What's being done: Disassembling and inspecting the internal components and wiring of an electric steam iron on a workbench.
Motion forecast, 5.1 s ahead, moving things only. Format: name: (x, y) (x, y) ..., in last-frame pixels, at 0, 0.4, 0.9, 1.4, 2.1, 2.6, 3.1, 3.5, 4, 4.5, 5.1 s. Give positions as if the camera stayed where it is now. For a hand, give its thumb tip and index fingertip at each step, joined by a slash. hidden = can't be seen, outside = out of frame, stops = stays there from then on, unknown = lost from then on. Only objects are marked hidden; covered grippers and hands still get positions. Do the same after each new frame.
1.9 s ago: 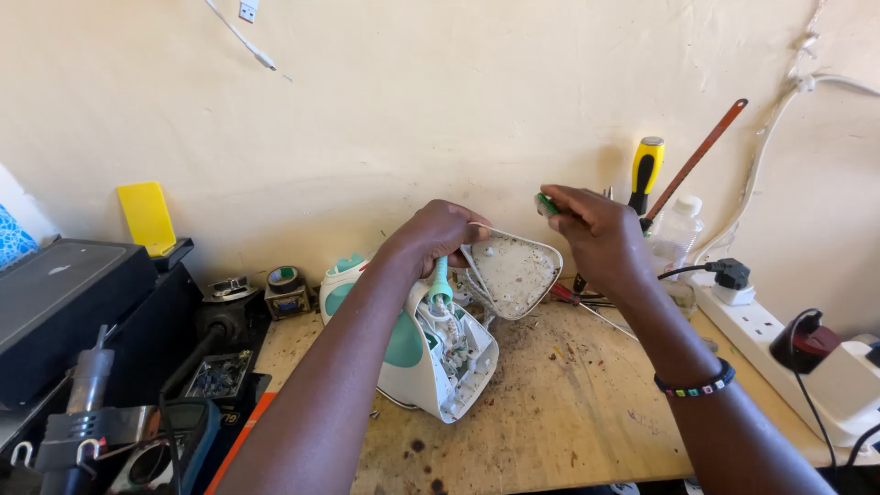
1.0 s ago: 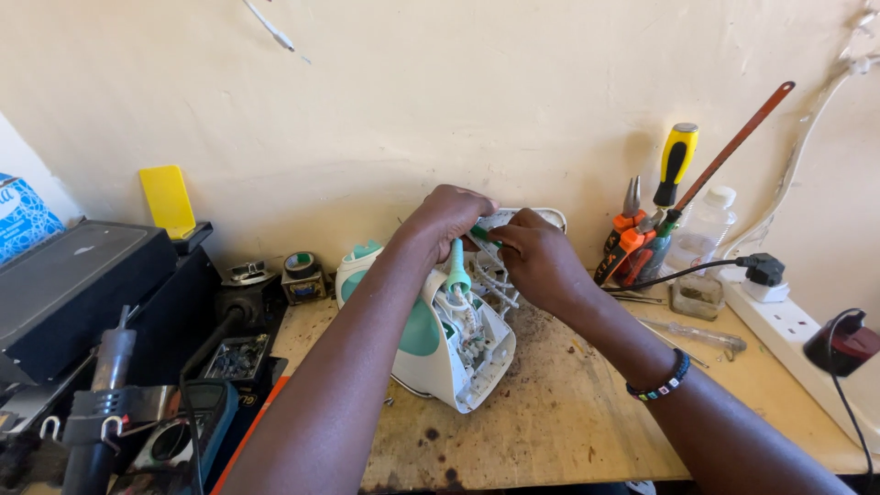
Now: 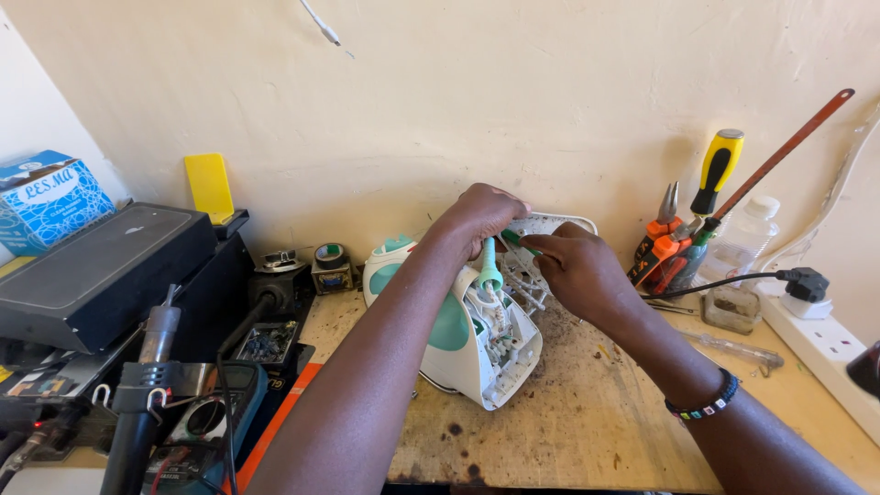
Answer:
green toothbrush: (521, 242) (519, 242) (515, 245) (521, 254) (536, 271) (530, 259) (542, 281) (543, 257) (537, 235) (542, 234) (561, 277)
white plastic rear cover of the iron: (555, 227) (555, 226) (550, 229) (554, 235) (545, 247) (542, 270) (537, 258) (535, 268) (539, 271) (543, 267) (541, 261)
left hand: (527, 212)/(523, 209) (526, 212)/(522, 209) (524, 211)/(522, 209) (524, 212)/(522, 209) (522, 214)/(529, 211) (534, 228)/(543, 223) (522, 223)/(520, 220) (527, 220)/(512, 218) (534, 223)/(517, 215) (528, 217)/(513, 220) (525, 218)/(523, 220)
right hand: (540, 257)/(523, 239) (542, 257)/(523, 239) (543, 259)/(523, 241) (549, 261)/(530, 249) (559, 273)/(540, 264) (560, 268)/(538, 261) (561, 282)/(542, 275) (559, 267)/(544, 258) (557, 238)/(547, 237) (559, 242)/(545, 233) (588, 268)/(570, 269)

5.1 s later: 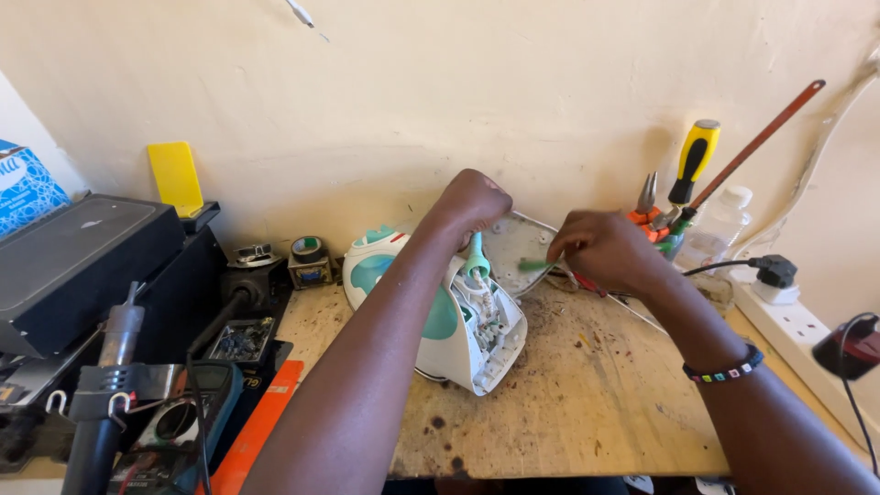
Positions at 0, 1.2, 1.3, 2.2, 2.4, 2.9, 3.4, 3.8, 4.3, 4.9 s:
green toothbrush: (539, 265) (546, 278) (567, 262) (588, 229) (619, 166) (718, 125) (688, 190) stops
white plastic rear cover of the iron: (520, 250) (521, 249) (525, 249) (519, 254) (521, 249) (535, 248) (540, 243) (553, 225) (563, 204) (548, 210)
braided power cord with teal sleeve: (476, 246) (477, 246) (476, 247) (478, 245) (482, 244) (486, 235) (485, 233) (489, 228) stops
left hand: (503, 206)/(501, 209) (495, 205)/(503, 206) (494, 205)/(505, 206) (500, 205)/(506, 209) (511, 204)/(513, 209) (519, 196)/(541, 190) (523, 188)/(539, 175) (527, 189)/(542, 171) (550, 171)/(533, 181) (564, 197)/(554, 172)
right hand: (566, 256)/(548, 258) (572, 264)/(552, 270) (598, 246)/(576, 254) (602, 240)/(605, 240) (631, 196)/(615, 169) (701, 148)/(701, 131) (616, 177)/(617, 151) (582, 209)/(537, 201) (602, 182)/(603, 166) (570, 244)/(552, 194)

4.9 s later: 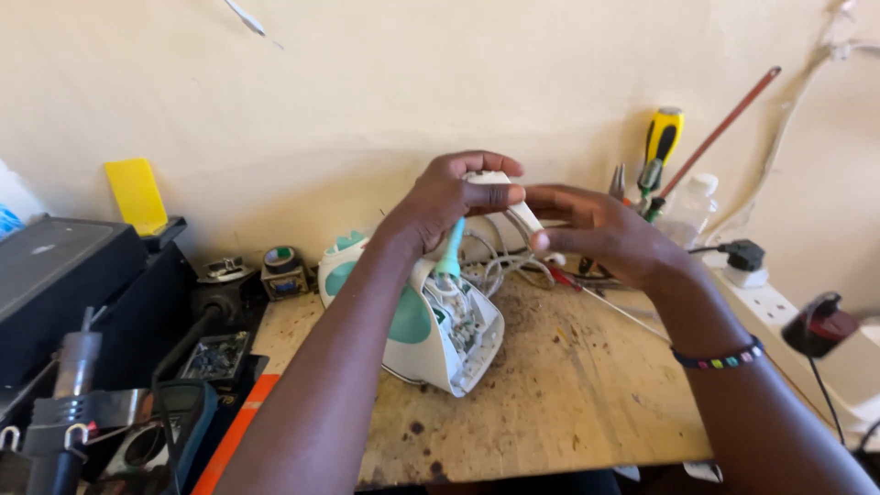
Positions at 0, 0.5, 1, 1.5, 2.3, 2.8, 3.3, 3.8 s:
white plastic rear cover of the iron: (514, 210) (515, 228) (481, 261) (482, 310) (482, 327) (466, 328) (459, 322) (470, 309)
braided power cord with teal sleeve: (455, 234) (457, 218) (446, 187) (443, 208) (434, 211) (435, 213) (456, 220) (456, 220)
left hand: (528, 197)/(519, 171) (488, 164)/(503, 137) (463, 143)/(465, 117) (456, 143)/(459, 120) (452, 144)/(457, 121) (456, 149)/(466, 130) (408, 208)/(410, 257) (402, 203)/(408, 254)
right hand: (536, 245)/(518, 194) (517, 246)/(499, 199) (476, 282)/(459, 229) (475, 348)/(475, 264) (453, 366)/(471, 269) (438, 343)/(456, 272) (438, 327)/(456, 274) (440, 314)/(473, 259)

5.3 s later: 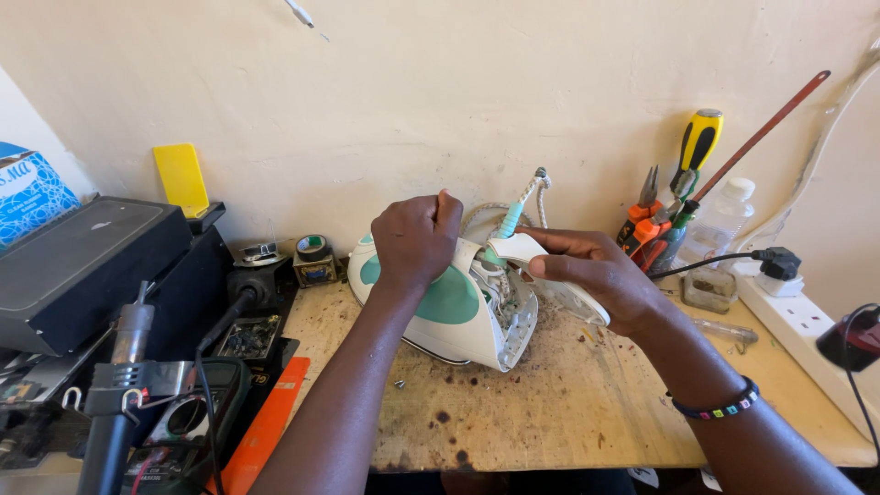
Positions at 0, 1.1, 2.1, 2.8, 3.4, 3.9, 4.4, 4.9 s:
white plastic rear cover of the iron: (553, 279) (516, 299) (504, 305) (505, 303) (505, 297) (497, 293) stops
braided power cord with teal sleeve: (524, 199) (483, 200) (486, 204) (489, 203) (499, 198) stops
left hand: (439, 196)/(440, 243) (488, 184)/(496, 205) (487, 179)/(495, 198) (493, 181)/(495, 197) (469, 199)/(448, 246) (470, 201)/(450, 245) (469, 199)/(451, 247) (475, 204)/(451, 244)
right hand: (529, 264)/(510, 228) (496, 317)/(509, 250) (485, 306)/(501, 263) (482, 316)/(511, 258) (478, 305)/(500, 256) (459, 293)/(498, 255) (463, 295)/(499, 253) (466, 283)/(497, 248)

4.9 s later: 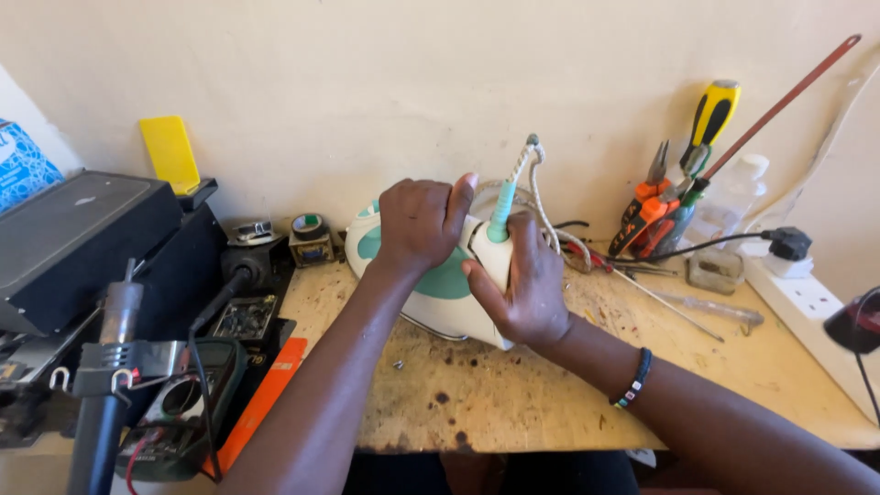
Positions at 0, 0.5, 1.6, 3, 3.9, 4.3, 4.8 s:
white plastic rear cover of the iron: (495, 272) (496, 278) (518, 266) (547, 251) (532, 254) (526, 259) (571, 248)
left hand: (474, 181)/(449, 223) (468, 180)/(443, 222) (454, 173)/(448, 222) (464, 177)/(459, 220) stops
right hand: (464, 263)/(498, 228) (496, 249)/(495, 229) (497, 235)/(470, 217) (546, 230)/(504, 201) (525, 203)/(497, 194) (521, 208)/(498, 197) (560, 213)/(534, 189)

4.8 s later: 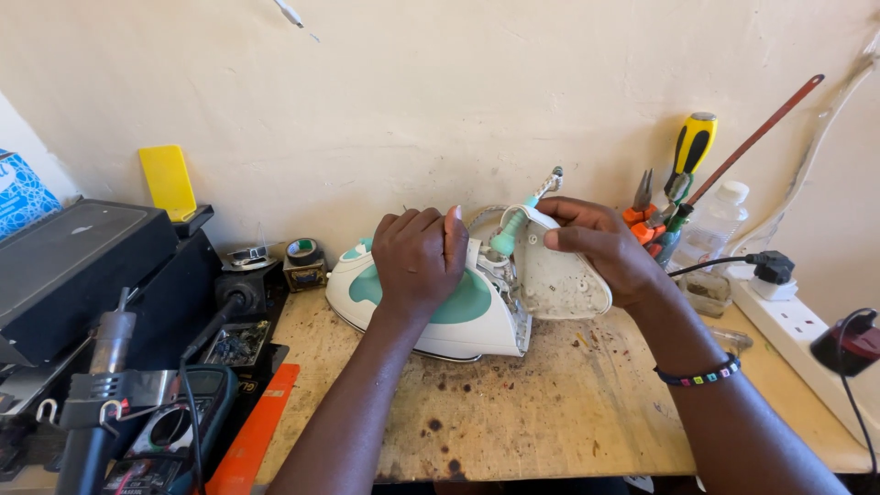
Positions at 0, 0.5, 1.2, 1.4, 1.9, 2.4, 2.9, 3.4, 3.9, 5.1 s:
braided power cord with teal sleeve: (539, 194) (539, 194) (539, 194) (539, 194) (543, 193) (544, 185) (546, 181) (541, 182) (540, 183) (520, 191)
left hand: (453, 210)/(455, 244) (455, 209)/(454, 244) (456, 211)/(455, 244) (455, 210)/(455, 245) (487, 248)/(504, 231) (514, 251)/(511, 241) (514, 240)/(510, 235) (509, 242)/(504, 240) (497, 242)/(505, 235) (515, 244)/(502, 226)
right hand: (549, 239)/(524, 215) (543, 238)/(515, 206) (538, 249)/(507, 214) (537, 249)/(505, 214) (542, 239)/(515, 209) (544, 233)/(516, 206) (540, 215)/(521, 188) (532, 217)/(515, 187) (532, 217)/(514, 190) (513, 233)/(494, 197)

